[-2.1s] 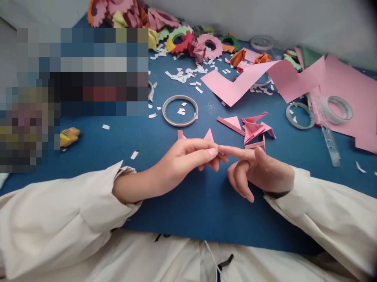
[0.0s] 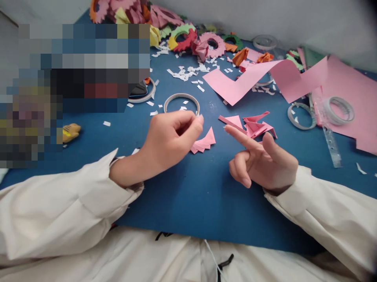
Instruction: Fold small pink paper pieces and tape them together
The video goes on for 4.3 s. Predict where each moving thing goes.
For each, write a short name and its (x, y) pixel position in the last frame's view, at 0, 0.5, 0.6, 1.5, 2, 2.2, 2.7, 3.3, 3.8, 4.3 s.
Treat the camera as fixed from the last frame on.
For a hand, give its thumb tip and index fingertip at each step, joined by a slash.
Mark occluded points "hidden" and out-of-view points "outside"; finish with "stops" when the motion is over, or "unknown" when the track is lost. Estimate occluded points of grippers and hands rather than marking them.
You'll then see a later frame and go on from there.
folded pink paper assembly: (201, 143) (201, 143) (201, 143) (201, 143) (201, 143) (201, 143) (201, 143) (201, 143) (207, 143) (220, 153)
small piece of clear tape: (226, 128) (224, 130) (222, 132) (219, 134) (217, 142) (218, 141) (227, 147) (226, 152) (225, 148) (226, 154)
left hand: (203, 119)/(191, 143) (216, 137)/(221, 129) (218, 139)/(221, 132) (216, 138)/(215, 140) (214, 140)/(214, 144) (215, 142)/(215, 145) (220, 150)/(220, 151) (221, 154)/(221, 154) (212, 147)/(206, 142) (215, 155)/(211, 149)
right hand: (258, 130)/(220, 126) (256, 130)/(217, 130) (254, 131)/(216, 131) (250, 136)/(215, 134) (250, 138)/(214, 138) (251, 141)/(215, 136) (236, 151)/(223, 147) (229, 153)/(222, 150) (229, 151)/(229, 153) (230, 158)/(227, 156)

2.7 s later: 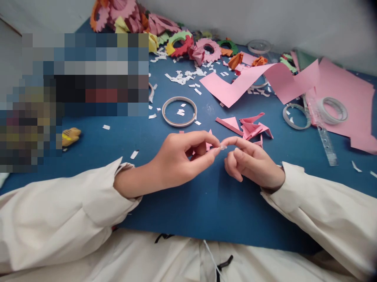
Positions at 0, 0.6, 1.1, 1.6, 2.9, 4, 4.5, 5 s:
folded pink paper assembly: (206, 145) (206, 145) (204, 145) (217, 153) (217, 163) stops
left hand: (217, 151)/(217, 152) (218, 154)/(218, 155) (209, 148)/(203, 143) (212, 155)/(209, 150) (215, 165)/(210, 161) (216, 166)/(213, 165) stops
right hand: (232, 151)/(220, 148) (226, 153)/(219, 151) (226, 152)/(226, 153) (227, 158)/(224, 157) (223, 161)/(223, 163) (223, 161)/(224, 161) (234, 162)/(225, 167) (230, 161)/(224, 168)

